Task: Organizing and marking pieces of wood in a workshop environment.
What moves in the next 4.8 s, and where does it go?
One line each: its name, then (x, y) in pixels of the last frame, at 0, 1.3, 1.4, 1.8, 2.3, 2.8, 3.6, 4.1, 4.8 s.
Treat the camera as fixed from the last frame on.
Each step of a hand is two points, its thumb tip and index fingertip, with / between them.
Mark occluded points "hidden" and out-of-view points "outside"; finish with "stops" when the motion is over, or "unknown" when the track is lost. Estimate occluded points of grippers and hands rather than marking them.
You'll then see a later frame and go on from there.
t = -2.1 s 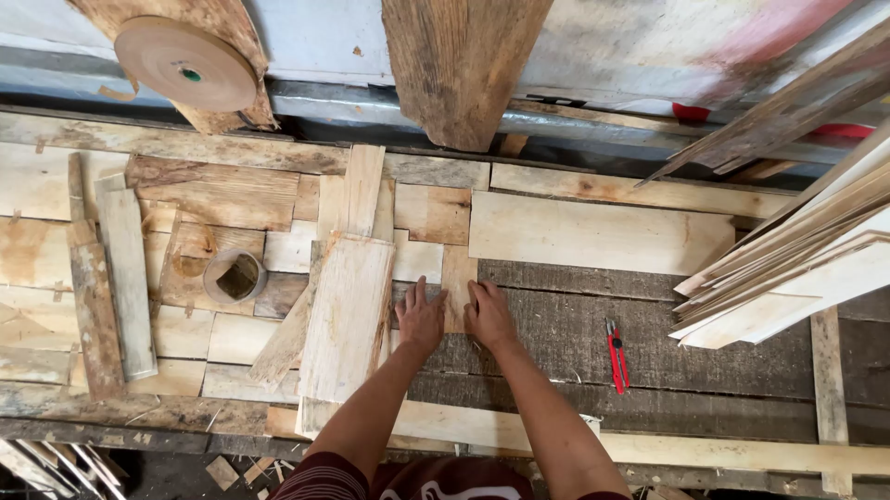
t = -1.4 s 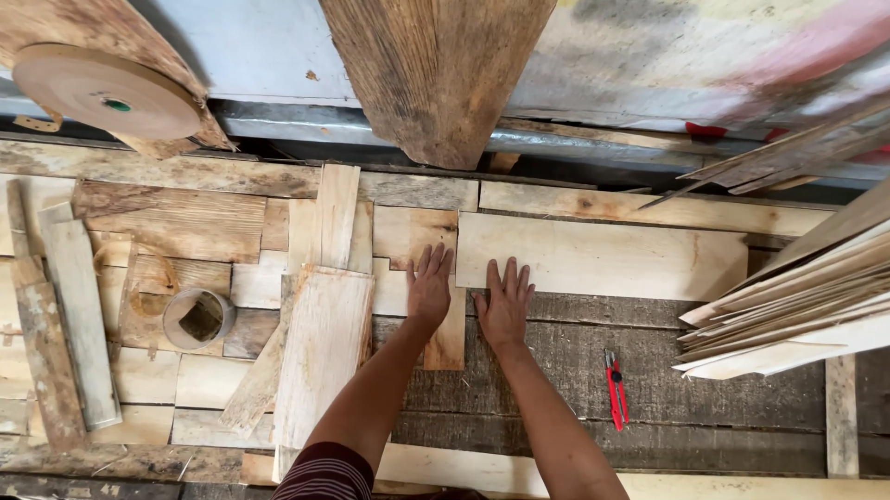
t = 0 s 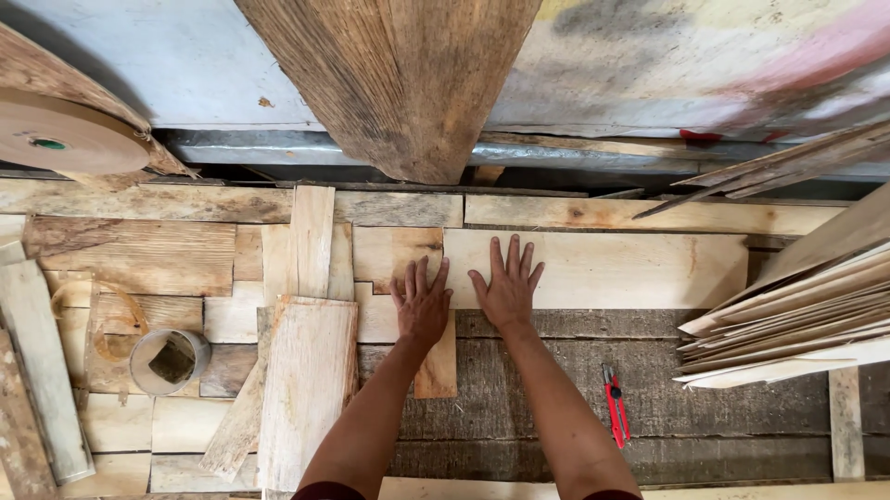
left hand: (448, 291)/(444, 261) (475, 321)/(445, 263) (473, 314)/(444, 262) stops
right hand: (470, 272)/(497, 238) (466, 241)/(493, 208) (466, 241)/(492, 209) (464, 240)/(491, 209) (466, 238)/(491, 208) (472, 228)/(504, 196) stops

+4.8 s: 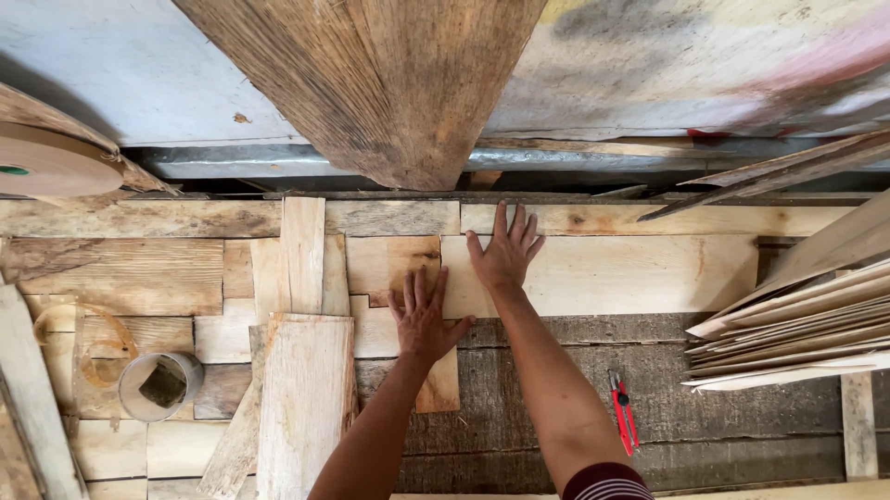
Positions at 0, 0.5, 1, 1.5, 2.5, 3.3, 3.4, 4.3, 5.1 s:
left hand: (474, 320)/(442, 267) (474, 320)/(442, 269) (471, 319)/(442, 268) (469, 319)/(442, 270) (398, 335)/(405, 308) (375, 444)/(379, 428) (378, 449)/(379, 439) (345, 463)/(338, 449) (276, 451)/(237, 442)
right hand: (467, 234)/(504, 202) (479, 242)/(500, 213) (474, 259)/(501, 229) (474, 259)/(501, 230) (487, 314)/(497, 286) (459, 438)/(462, 408) (460, 445)/(465, 413) (447, 458)/(450, 428) (372, 466)/(372, 443)

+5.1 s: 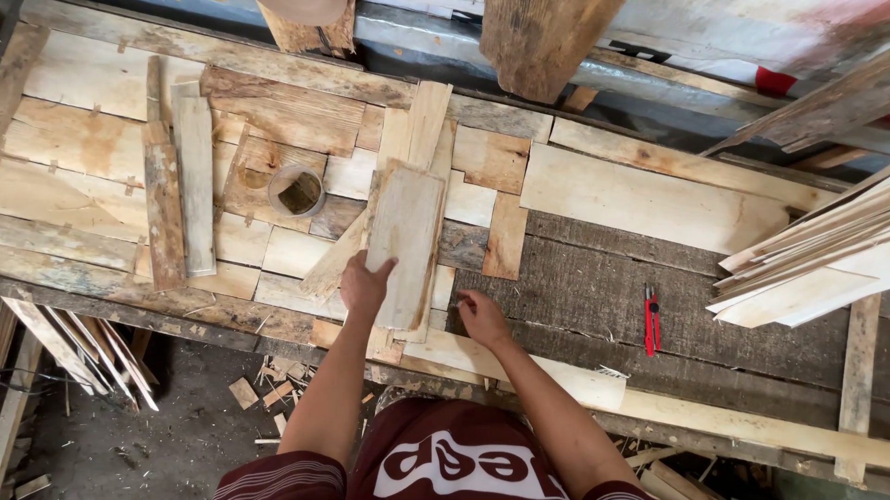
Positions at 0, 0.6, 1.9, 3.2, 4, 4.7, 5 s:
short wide pale veneer sheet: (405, 247) (485, 240) (604, 263) (608, 256) (602, 261) (625, 266) (617, 290)
red utility knife: (651, 319) (651, 319) (651, 319) (686, 326) (675, 282) (713, 271) (717, 258)
left hand: (396, 261)/(363, 252) (479, 268)/(483, 264) (594, 296)/(597, 269) (591, 293)/(591, 267) (590, 290)/(591, 264) (647, 258)/(637, 227) (639, 261)/(621, 250)
right hand: (459, 302)/(459, 290) (541, 294)/(538, 290) (671, 270)/(678, 261) (686, 338)/(697, 333) (667, 284)/(675, 282) (702, 273)/(703, 274) (708, 262)/(701, 260)

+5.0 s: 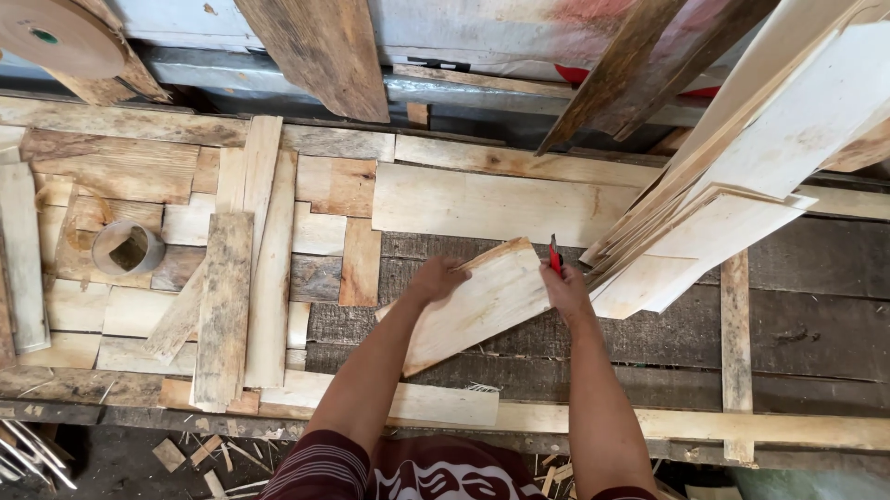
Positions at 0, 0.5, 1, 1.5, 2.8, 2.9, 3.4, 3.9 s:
short wide pale veneer sheet: (466, 306) (449, 253) (453, 262) (467, 280) (456, 270) stops
red utility knife: (556, 260) (542, 307) (536, 307) (553, 296) (539, 272) (541, 273) (536, 277) (552, 291)
left hand: (471, 275)/(462, 265) (422, 261)/(420, 261) (427, 282)/(427, 280) (432, 305)/(424, 299) (378, 309)/(370, 283) (375, 312)/(368, 284) (379, 308)/(376, 285) (380, 314)/(378, 287)
right hand: (542, 267)/(539, 265) (539, 292)/(527, 291) (528, 295)/(524, 289) (538, 290)/(543, 279) (524, 275)/(533, 268) (525, 274)/(534, 267) (521, 280)/(529, 275) (539, 286)/(547, 276)

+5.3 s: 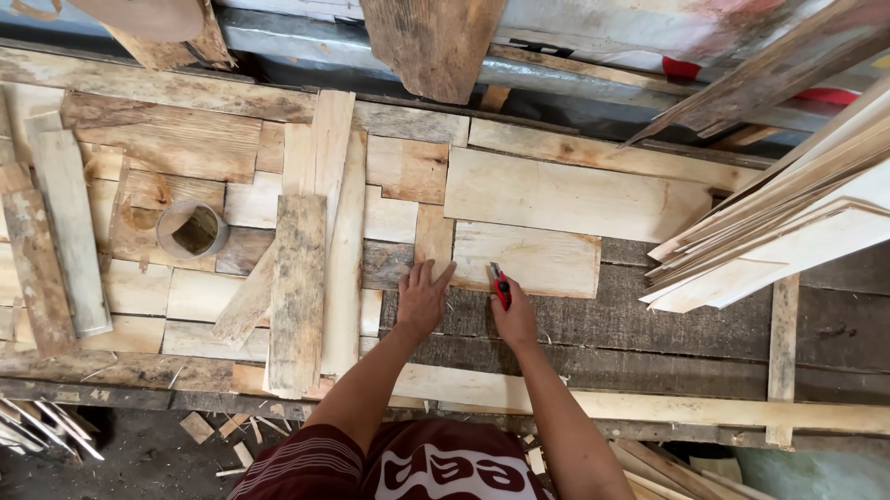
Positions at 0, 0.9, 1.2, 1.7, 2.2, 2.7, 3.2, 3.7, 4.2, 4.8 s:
red utility knife: (502, 289) (493, 282) (494, 283) (490, 286) (488, 285) (487, 284) (473, 256) (468, 247) stops
left hand: (444, 291)/(451, 263) (456, 275)/(459, 248) (449, 276)/(453, 244) (454, 292)/(449, 256) (444, 295)/(452, 265) (446, 284)/(455, 265) (448, 281)/(458, 256) (450, 283)/(457, 257) (450, 282)/(455, 258) (445, 274)/(454, 256)
right hand: (493, 296)/(504, 275) (490, 294)/(502, 269) (491, 294)/(503, 269) (487, 298)/(499, 271) (483, 300)/(498, 270) (482, 295)/(486, 280) (473, 269)/(481, 241) (468, 260)/(478, 230) (464, 257)/(475, 229) (460, 256)/(473, 228)

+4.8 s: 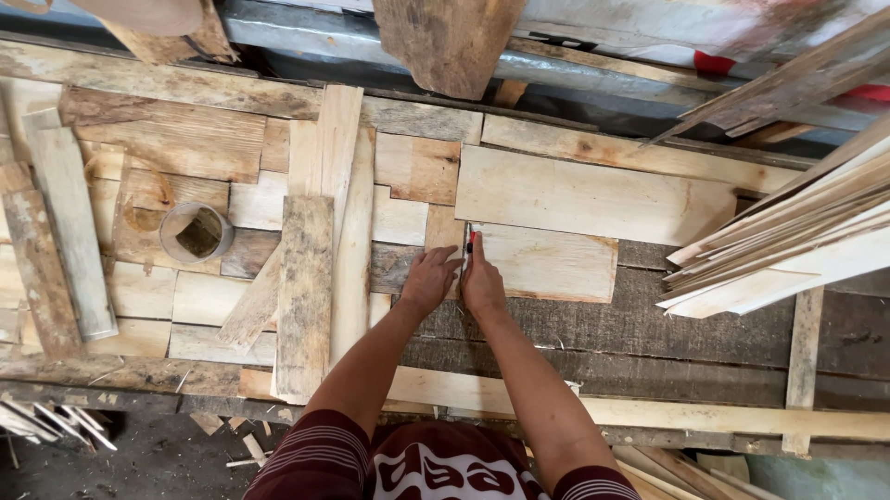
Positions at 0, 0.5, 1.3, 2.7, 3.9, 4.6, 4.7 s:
left hand: (452, 276)/(461, 259) (461, 271)/(461, 240) (458, 274)/(459, 256) (458, 279)/(466, 259) stops
right hand: (469, 259)/(482, 230) (469, 259)/(485, 230) (469, 254)/(484, 228) (464, 262)/(482, 232) (464, 271)/(480, 244) (464, 274)/(480, 247) (465, 278)/(480, 246)

